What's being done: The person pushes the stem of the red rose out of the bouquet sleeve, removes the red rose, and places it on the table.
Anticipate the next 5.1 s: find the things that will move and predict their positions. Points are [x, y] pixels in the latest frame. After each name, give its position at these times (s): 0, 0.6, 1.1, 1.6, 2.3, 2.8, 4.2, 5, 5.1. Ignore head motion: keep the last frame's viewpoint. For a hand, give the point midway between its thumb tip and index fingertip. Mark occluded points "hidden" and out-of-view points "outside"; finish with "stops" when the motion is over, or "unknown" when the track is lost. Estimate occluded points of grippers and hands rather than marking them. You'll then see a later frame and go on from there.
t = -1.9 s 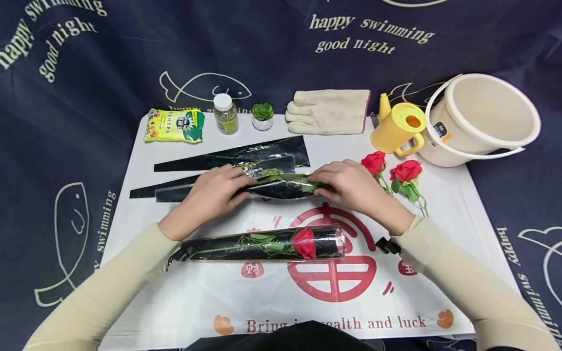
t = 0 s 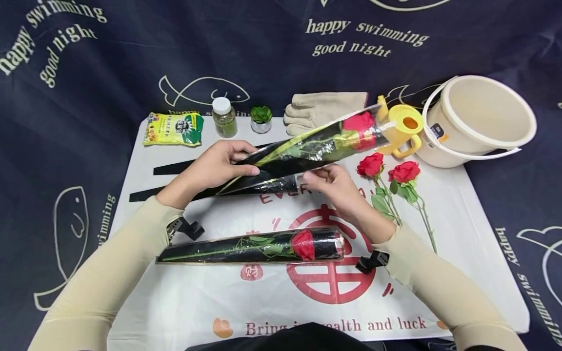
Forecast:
red rose with green stem: [309, 149] [323, 146] [324, 140] [330, 147] [340, 142] [346, 136] [334, 130] [337, 131] [339, 131]
black bouquet sleeve with gold label: [279, 158] [291, 159] [293, 154] [288, 158] [298, 154] [303, 149] [288, 155] stops
right hand: [308, 171] [331, 139] [319, 138] [305, 148] [327, 137] [343, 130] [326, 133] stops

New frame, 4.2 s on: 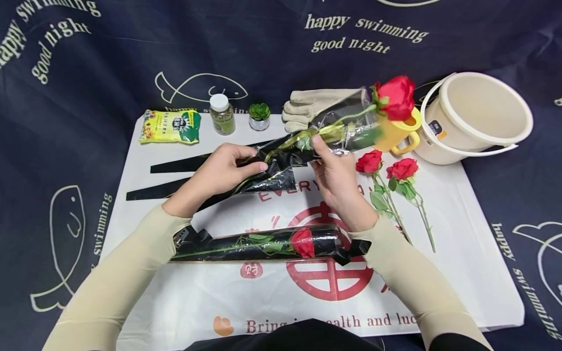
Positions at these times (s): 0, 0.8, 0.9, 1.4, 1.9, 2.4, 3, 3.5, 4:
red rose with green stem: [334, 128] [338, 129] [339, 129] [361, 122] [362, 119] [361, 118] [365, 106] [367, 111] [380, 119]
black bouquet sleeve with gold label: [288, 153] [285, 151] [287, 151] [304, 144] [307, 142] [306, 141] [289, 155] [289, 153] [288, 148]
left hand: [266, 168] [255, 170] [260, 167] [256, 167] [266, 174] [269, 173] [272, 173] [256, 174] [249, 171]
right hand: [326, 130] [328, 129] [331, 129] [356, 120] [353, 118] [345, 120] [310, 134] [321, 128] [343, 124]

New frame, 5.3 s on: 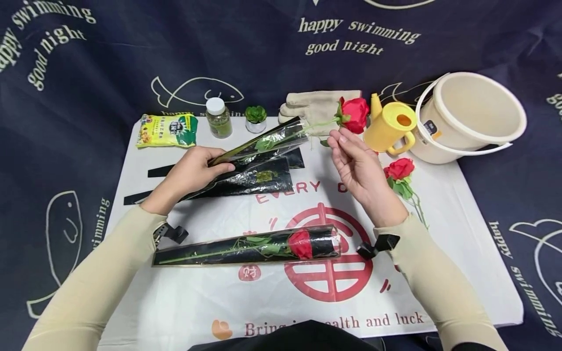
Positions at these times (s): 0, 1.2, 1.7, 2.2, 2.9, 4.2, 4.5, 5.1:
red rose with green stem: [294, 135] [306, 145] [336, 144] [381, 140] [377, 194] [352, 204] [348, 197] [348, 197]
black bouquet sleeve with gold label: [239, 157] [241, 171] [233, 180] [223, 191] [220, 205] [217, 205] [220, 209] [220, 209]
left hand: [233, 169] [238, 177] [227, 186] [221, 196] [230, 208] [237, 200] [257, 242] [259, 242]
right hand: [347, 132] [347, 131] [381, 127] [430, 117] [385, 157] [345, 171] [319, 221] [303, 235]

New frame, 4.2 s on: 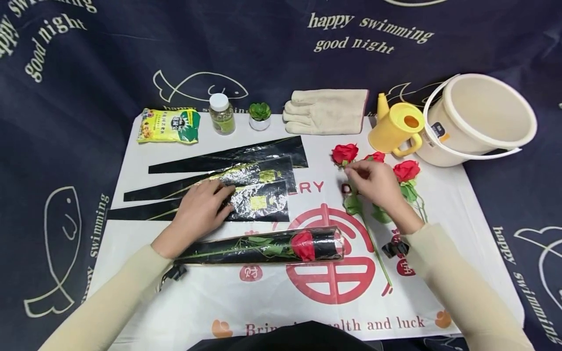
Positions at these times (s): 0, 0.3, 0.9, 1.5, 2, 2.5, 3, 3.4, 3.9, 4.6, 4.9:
red rose with green stem: [260, 248] [260, 248] [262, 241] [264, 210] [277, 171] [279, 158] [295, 163] [305, 151] [309, 149] [323, 145] [337, 143]
black bouquet sleeve with gold border: [249, 249] [249, 249] [254, 242] [256, 212] [262, 174] [267, 162] [281, 168] [289, 160] [292, 157] [291, 159] [300, 156]
left hand: [240, 199] [261, 244] [261, 243] [266, 209] [273, 167] [270, 157] [285, 163] [269, 173] [270, 173] [276, 168] [267, 172]
right hand: [351, 172] [324, 223] [308, 237] [320, 205] [341, 164] [344, 182] [318, 163] [337, 142] [330, 138] [311, 147] [328, 141]

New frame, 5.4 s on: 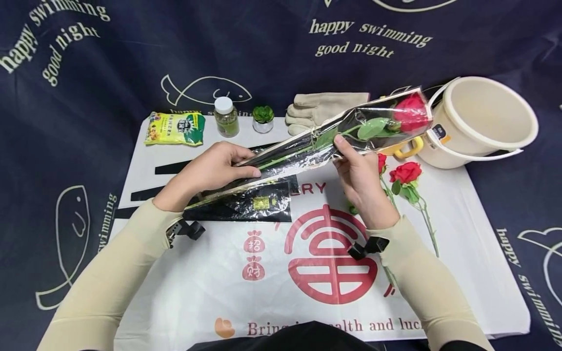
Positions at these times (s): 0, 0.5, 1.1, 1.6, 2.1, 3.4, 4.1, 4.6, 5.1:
red rose with green stem: [347, 133] [351, 132] [349, 137] [351, 138] [360, 134] [346, 133] [350, 141] [358, 128] [344, 137]
black bouquet sleeve with gold border: [307, 152] [311, 151] [302, 159] [300, 159] [297, 155] [286, 155] [287, 160] [286, 157] [282, 162]
left hand: [263, 173] [266, 175] [272, 171] [267, 174] [252, 177] [263, 170] [273, 172] [260, 171] [273, 171]
right hand: [349, 131] [345, 133] [323, 143] [327, 141] [352, 132] [334, 132] [331, 137] [349, 124] [336, 136]

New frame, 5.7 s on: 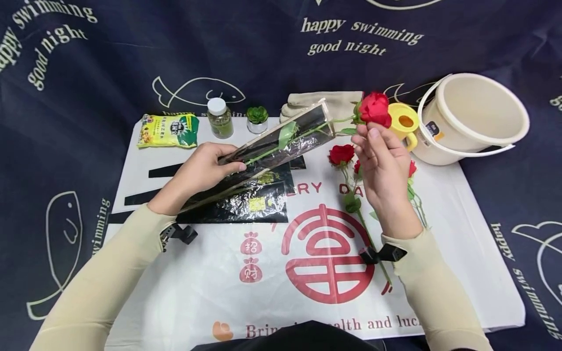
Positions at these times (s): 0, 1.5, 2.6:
red rose with green stem: [307, 134] [324, 143] [357, 175]
black bouquet sleeve with gold border: [259, 158] [267, 167] [236, 227]
left hand: [248, 167] [259, 175] [236, 226]
right hand: [376, 129] [366, 129] [385, 137]

